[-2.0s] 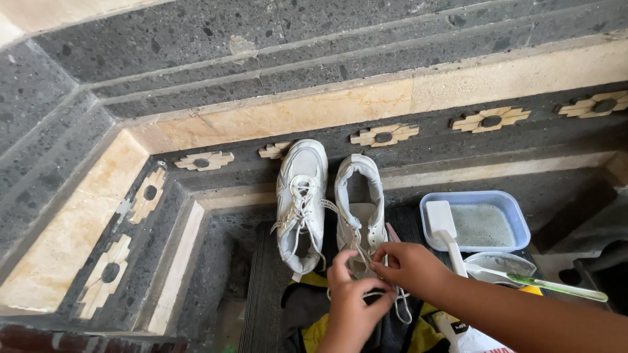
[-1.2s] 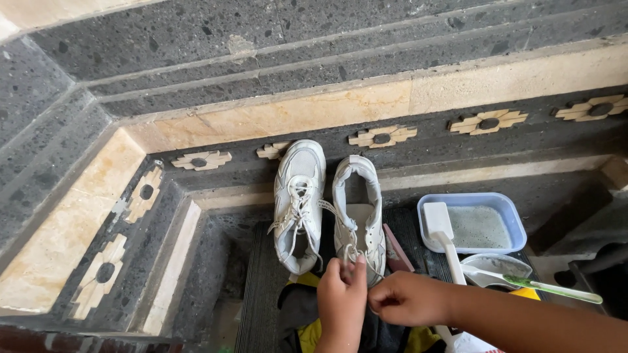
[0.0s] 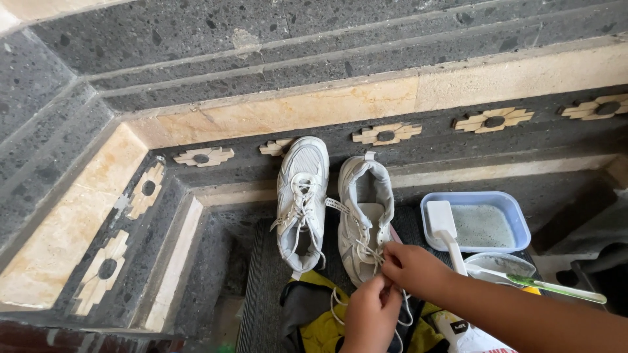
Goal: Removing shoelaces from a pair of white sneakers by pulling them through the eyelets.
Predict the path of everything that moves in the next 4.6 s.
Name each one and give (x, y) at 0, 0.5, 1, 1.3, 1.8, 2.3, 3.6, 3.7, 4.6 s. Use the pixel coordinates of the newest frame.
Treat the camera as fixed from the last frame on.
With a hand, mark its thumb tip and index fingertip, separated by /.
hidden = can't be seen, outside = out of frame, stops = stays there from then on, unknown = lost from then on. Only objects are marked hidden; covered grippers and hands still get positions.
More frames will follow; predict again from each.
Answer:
white shoelace: (378, 275) (372, 296) (379, 293) (378, 289) (374, 286) (374, 285) (372, 285) (371, 285) (376, 281)
left hand: (396, 282)/(393, 299) (357, 252)/(352, 261) (358, 254)/(357, 253) (366, 271)/(360, 268) (356, 256)/(346, 250) (358, 273)/(350, 281) (359, 267)/(354, 278) (359, 268)/(355, 275) (372, 286)/(369, 292)
right hand: (386, 265)/(396, 269) (390, 292)/(395, 292) (374, 255)/(371, 255) (385, 265)/(383, 269) (378, 257)/(380, 256) (384, 270)/(387, 270) (383, 272)/(389, 275) (383, 274)/(386, 277) (396, 287)/(403, 286)

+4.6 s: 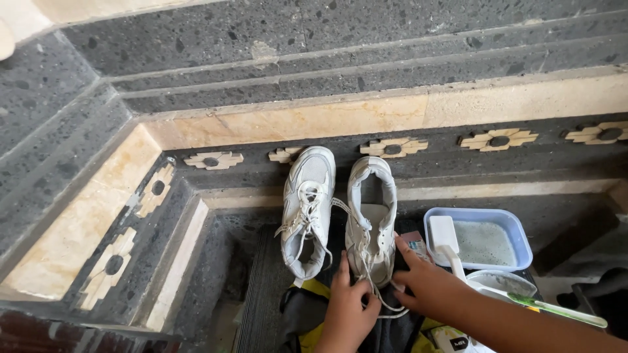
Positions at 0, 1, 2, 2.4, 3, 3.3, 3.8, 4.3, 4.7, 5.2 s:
white sneaker, partly unlaced: (371, 221) (371, 221) (371, 221) (371, 221) (371, 221) (371, 221) (372, 227) (377, 209) (361, 206) (363, 207)
white shoelace: (377, 290) (380, 286) (385, 287) (386, 290) (388, 290) (389, 297) (395, 305) (395, 292) (386, 284) (388, 286)
left hand: (373, 295)/(369, 301) (358, 290)/(351, 290) (367, 302)/(362, 306) (355, 278)/(351, 281) (361, 269)/(358, 277) (365, 280)/(362, 289) (376, 265)/(356, 269) (372, 265)/(364, 266) (352, 252)/(348, 263) (368, 273)/(364, 285)
right hand: (396, 297)/(404, 297) (392, 277)/(401, 284) (384, 272)/(404, 284) (393, 287)/(401, 293) (389, 270)/(395, 276) (386, 287)/(399, 297) (380, 263)/(401, 276) (388, 266)/(383, 270) (394, 259)/(399, 272) (385, 289)/(394, 298)

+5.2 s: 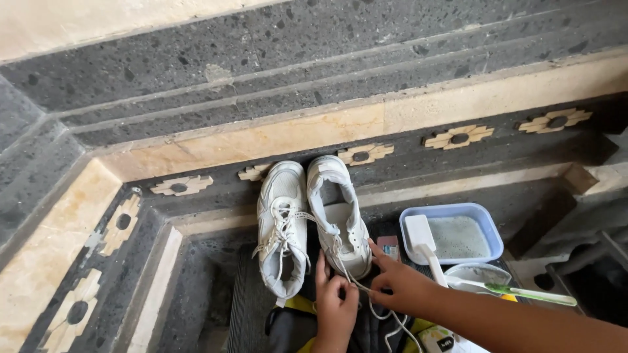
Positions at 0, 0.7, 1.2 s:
left hand: (350, 283)/(348, 296) (361, 284)/(346, 268) (334, 240)/(320, 213)
right hand: (368, 297)/(378, 305) (366, 260)/(365, 250) (352, 210)/(332, 187)

